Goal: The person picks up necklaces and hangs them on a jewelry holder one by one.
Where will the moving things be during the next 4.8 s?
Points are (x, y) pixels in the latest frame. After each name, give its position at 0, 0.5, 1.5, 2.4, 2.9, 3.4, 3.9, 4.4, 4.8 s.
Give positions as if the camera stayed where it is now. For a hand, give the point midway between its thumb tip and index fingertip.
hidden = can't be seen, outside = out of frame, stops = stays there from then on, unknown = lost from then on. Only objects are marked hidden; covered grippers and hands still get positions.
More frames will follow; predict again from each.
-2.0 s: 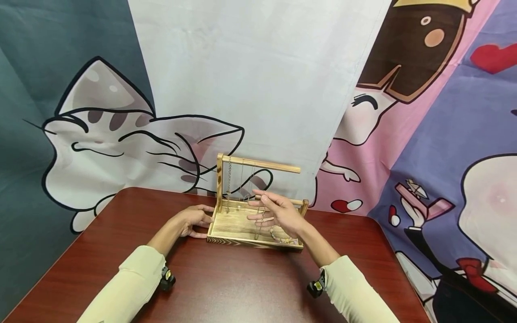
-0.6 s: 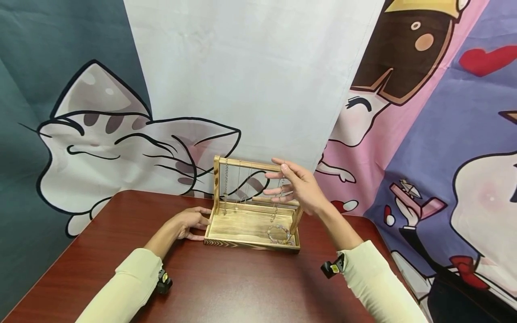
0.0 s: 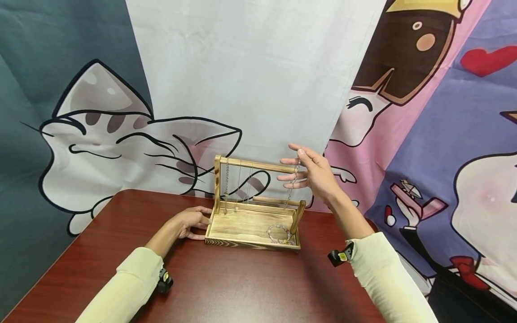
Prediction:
thin silver chain necklace: (292, 184) (300, 176) (279, 186) (263, 190) (258, 191) (259, 190) stops
right hand: (293, 147) (302, 139) (276, 155) (259, 163) (254, 169) (256, 175) (258, 179) (264, 182) (264, 189)

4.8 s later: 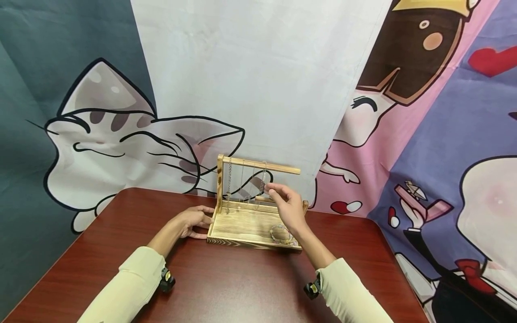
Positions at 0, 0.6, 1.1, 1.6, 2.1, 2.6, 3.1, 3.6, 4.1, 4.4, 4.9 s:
beaded necklace with pastel charms: (281, 235) (281, 235) (277, 233) (274, 232) (272, 230) (259, 226) (256, 227) (253, 228) (252, 229) (252, 229) (262, 219)
right hand: (267, 189) (264, 208) (264, 222) (266, 231) (258, 230) (242, 227) (243, 224) (247, 233) (247, 233) (247, 228) (261, 211)

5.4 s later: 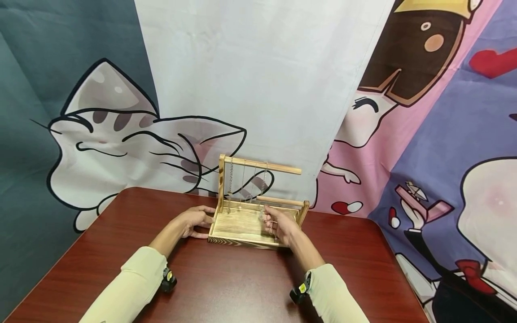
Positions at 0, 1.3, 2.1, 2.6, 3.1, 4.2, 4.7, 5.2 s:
beaded necklace with pastel charms: (265, 222) (271, 222) (273, 222) (275, 216) (281, 206) (300, 174) (315, 160) (315, 162)
right hand: (263, 211) (266, 208) (269, 211) (274, 199) (281, 181) (302, 147) (317, 131) (320, 131)

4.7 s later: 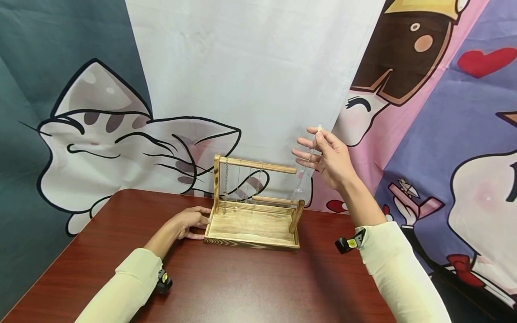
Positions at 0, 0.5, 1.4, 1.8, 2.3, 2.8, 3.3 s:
beaded necklace with pastel charms: (309, 160) (310, 161) (290, 170) (281, 176) (271, 186) (270, 189) (270, 190)
right hand: (312, 130) (314, 130) (290, 142) (281, 152) (272, 168) (272, 175) (274, 181)

